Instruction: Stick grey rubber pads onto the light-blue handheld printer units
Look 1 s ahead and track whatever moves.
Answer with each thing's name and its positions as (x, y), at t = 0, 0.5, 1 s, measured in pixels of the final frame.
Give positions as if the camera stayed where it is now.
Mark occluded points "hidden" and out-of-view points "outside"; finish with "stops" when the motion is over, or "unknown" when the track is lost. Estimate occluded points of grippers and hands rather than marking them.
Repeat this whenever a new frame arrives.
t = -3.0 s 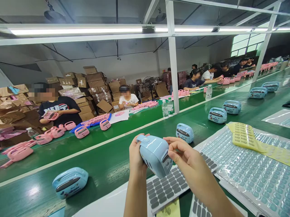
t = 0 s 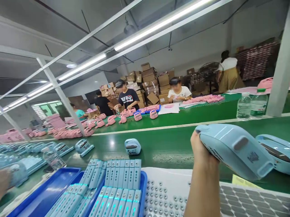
grey rubber pad: (240, 143) (234, 141) (229, 138)

